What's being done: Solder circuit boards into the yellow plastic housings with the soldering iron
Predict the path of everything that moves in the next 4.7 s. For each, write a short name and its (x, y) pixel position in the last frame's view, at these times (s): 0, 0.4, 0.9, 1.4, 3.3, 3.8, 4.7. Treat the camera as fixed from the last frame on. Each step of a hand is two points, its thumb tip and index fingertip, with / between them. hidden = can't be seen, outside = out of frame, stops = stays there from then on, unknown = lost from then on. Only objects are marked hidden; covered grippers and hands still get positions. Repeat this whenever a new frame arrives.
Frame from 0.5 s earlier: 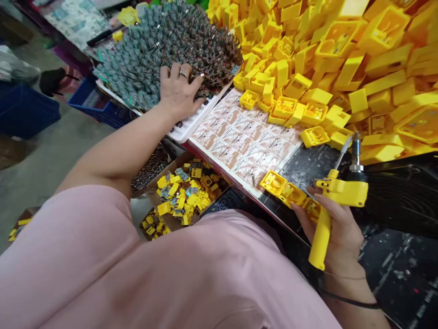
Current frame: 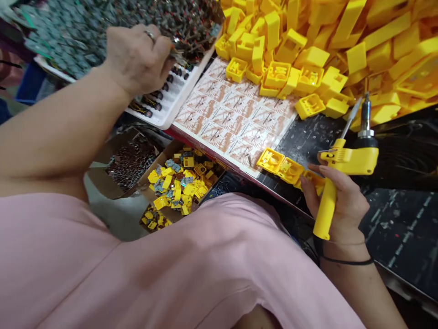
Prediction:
yellow soldering iron: (337, 172) (331, 168) (302, 153) (293, 152) (338, 231) (318, 221) (334, 218)
yellow plastic housing: (313, 181) (310, 182) (316, 183) (324, 183) stops
left hand: (171, 53)/(160, 44) (174, 55)/(162, 40) (162, 56)/(153, 46) unknown
right hand: (298, 178)/(317, 164) (295, 177)/(309, 164) (268, 169)/(277, 156) (265, 167)/(270, 153) (312, 217)/(340, 200) (295, 207)/(311, 219) (310, 207)/(335, 197)

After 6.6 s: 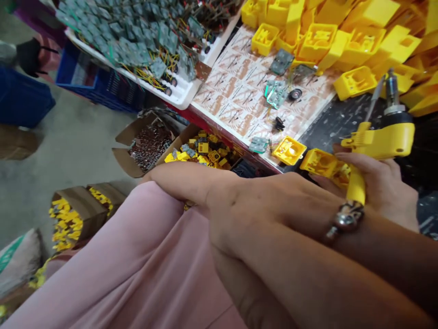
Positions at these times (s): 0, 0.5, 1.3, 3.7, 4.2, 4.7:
yellow soldering iron: (366, 151) (377, 114) (393, 146) (380, 200) (395, 200) (412, 199)
yellow plastic housing: (318, 163) (319, 132) (313, 138) stops
yellow plastic housing: (342, 174) (330, 178) stops
right hand: (316, 175)/(334, 152) (306, 145)/(340, 116) (327, 156)/(346, 136) (344, 187)/(382, 187) unknown

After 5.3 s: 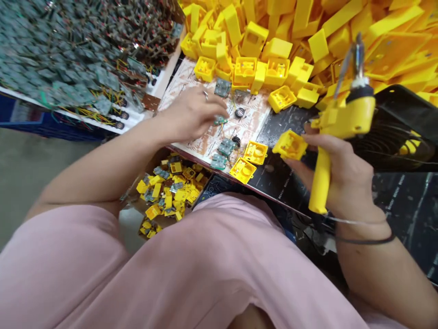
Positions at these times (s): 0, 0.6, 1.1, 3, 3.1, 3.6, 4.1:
yellow soldering iron: (332, 133) (281, 121) (334, 179) hidden (327, 184) (327, 191) hidden
yellow plastic housing: (290, 145) (259, 143) stops
left hand: (217, 119)/(227, 119) (223, 130)/(225, 133) (238, 122)/(241, 121) (242, 141)/(241, 142) (244, 140)/(243, 140) (240, 140)/(241, 138) (245, 133)/(242, 135)
right hand: (284, 159)/(298, 137) (260, 140)/(259, 126) (318, 175)/(360, 147) unknown

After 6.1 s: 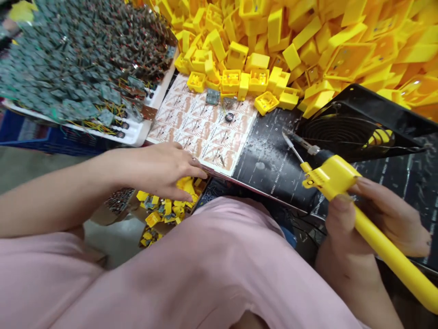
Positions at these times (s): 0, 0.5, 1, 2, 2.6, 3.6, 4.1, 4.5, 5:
yellow soldering iron: hidden (336, 180) (334, 170) (280, 141) (254, 145) (277, 147) (296, 181) (293, 194) (290, 209)
yellow plastic housing: (231, 80) (243, 118) (257, 157) (237, 161) (238, 163) (237, 167) stops
yellow plastic housing: (259, 80) (259, 80) (259, 104) (260, 149) hidden (241, 149) stops
green circuit board with wires: (229, 103) hidden hidden hidden hidden (205, 146) hidden hidden hidden
left hand: (195, 189)/(209, 175) (250, 95)/(256, 69) (249, 174)/(271, 155) (243, 175)/(239, 151) (235, 106)/(235, 103) (205, 141)/(204, 131) (221, 149)/(223, 154) (225, 165)/(225, 168) (224, 167)/(222, 169)

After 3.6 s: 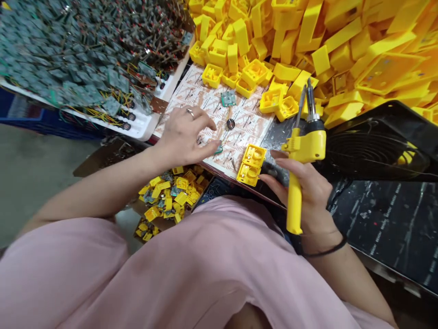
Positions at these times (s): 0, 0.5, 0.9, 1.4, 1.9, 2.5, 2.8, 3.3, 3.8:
yellow soldering iron: (299, 160) (318, 199) (313, 212) (308, 227) (318, 229) (332, 230) (336, 222) (333, 211) (328, 212)
green circuit board with wires: (217, 149) hidden hidden hidden hidden hidden hidden (224, 166) (224, 166)
left hand: (219, 144)/(216, 132) (233, 153)/(234, 158) (236, 170)/(235, 173) (234, 172)/(232, 173) (235, 170)/(230, 172) (235, 170)/(230, 171) (236, 171)/(230, 171) (227, 157)/(227, 150) (233, 161)/(233, 163)
right hand: (261, 177)/(273, 161) (289, 208)/(302, 183) unknown

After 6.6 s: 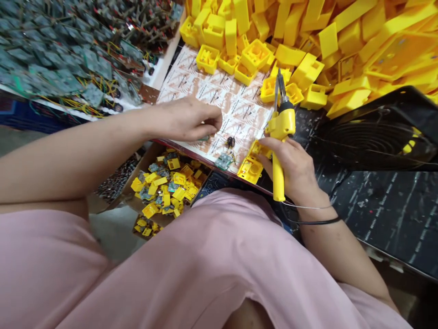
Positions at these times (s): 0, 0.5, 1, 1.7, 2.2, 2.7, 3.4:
yellow soldering iron: (279, 139) (325, 177) (342, 216) (307, 207) (309, 208) (333, 200) (314, 199)
left hand: (211, 131)/(213, 132) (232, 138)/(232, 140) (241, 148)/(241, 150) (245, 150)/(241, 150) (245, 151)/(241, 151) (244, 151)/(240, 151) (248, 144)/(244, 143)
right hand: (258, 153)/(256, 141) (291, 184)/(297, 178) (313, 207)/(345, 191) (291, 206)/(302, 211) (295, 207)/(304, 211) (304, 197)/(335, 179) (293, 192)/(305, 197)

